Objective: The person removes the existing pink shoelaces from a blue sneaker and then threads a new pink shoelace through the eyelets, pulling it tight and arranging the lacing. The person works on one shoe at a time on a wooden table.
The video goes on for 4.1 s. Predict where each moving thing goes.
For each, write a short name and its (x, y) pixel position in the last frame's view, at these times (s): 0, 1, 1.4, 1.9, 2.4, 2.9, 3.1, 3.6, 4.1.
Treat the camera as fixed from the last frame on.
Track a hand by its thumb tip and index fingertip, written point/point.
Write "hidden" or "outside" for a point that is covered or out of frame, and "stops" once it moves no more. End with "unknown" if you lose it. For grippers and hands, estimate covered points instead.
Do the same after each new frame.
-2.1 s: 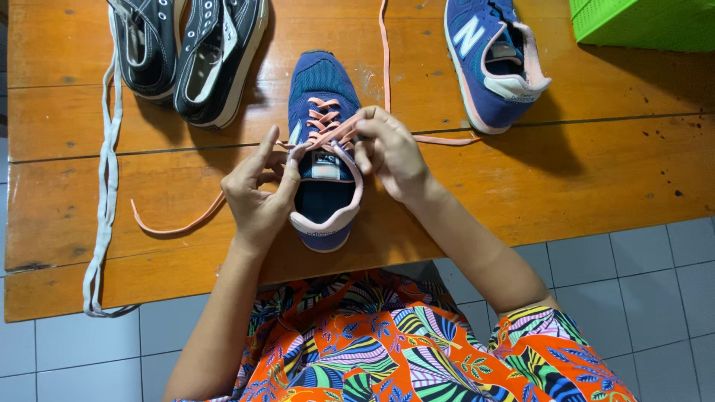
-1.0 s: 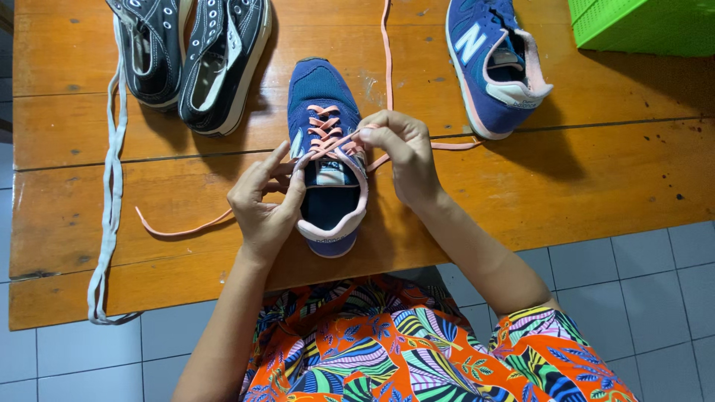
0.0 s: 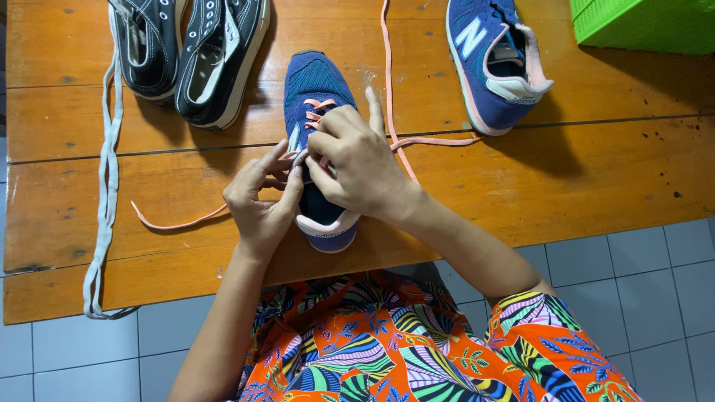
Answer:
pink shoelace: (315, 121) (320, 132) (318, 134) (330, 141) (319, 136) (325, 140) (327, 141) (318, 133) (323, 139)
left hand: (301, 160)/(289, 128) (302, 162)/(298, 144) (300, 166)/(296, 156) (300, 170)/(296, 160) (302, 164)/(298, 150) (297, 163)/(293, 151) (297, 166)/(293, 155) stops
right hand: (311, 162)/(319, 157) (317, 167)/(326, 154) (327, 160)/(335, 161) (396, 133)/(397, 137) (318, 168)/(327, 157) (361, 145)/(369, 145) (382, 136)/(387, 136) (320, 159)/(325, 145) (354, 137)/(350, 140)

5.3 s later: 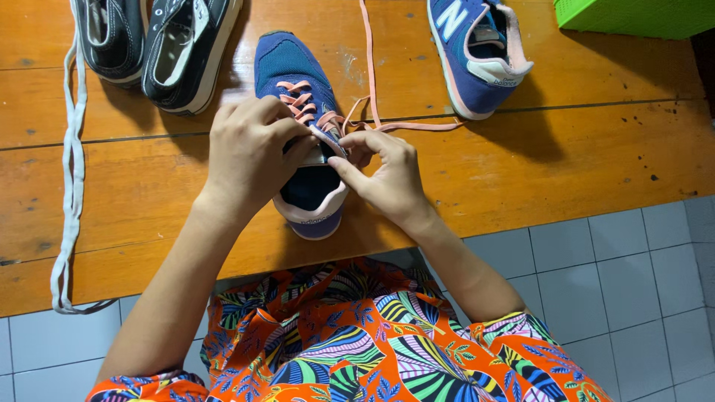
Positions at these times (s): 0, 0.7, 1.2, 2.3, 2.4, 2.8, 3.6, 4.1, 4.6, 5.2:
left hand: (319, 136)/(308, 130) (295, 129)/(289, 122) (312, 150)/(300, 132) (255, 143)/(251, 139) (260, 143)/(255, 135) (321, 148)/(310, 137) (272, 156)/(262, 156) (300, 159)/(288, 128) (328, 137)/(317, 135) (239, 160)/(229, 164)
right hand: (333, 162)/(341, 146) (338, 146)/(341, 144) (337, 149)/(341, 145) (336, 151)/(340, 149) stops

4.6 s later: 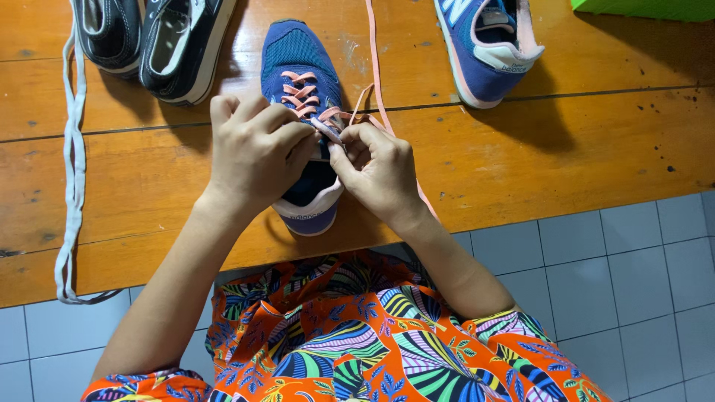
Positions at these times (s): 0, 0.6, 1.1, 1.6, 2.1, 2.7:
left hand: (326, 129)/(314, 127) (236, 154)/(226, 158) (324, 135)/(308, 124) (305, 137)/(296, 138) (213, 147)/(204, 147) (290, 136)/(271, 102)
right hand: (334, 147)/(340, 142) (332, 147)/(339, 144) (330, 149)/(336, 145) (330, 148)/(337, 145) (332, 149)/(340, 145) (303, 131)/(296, 111)

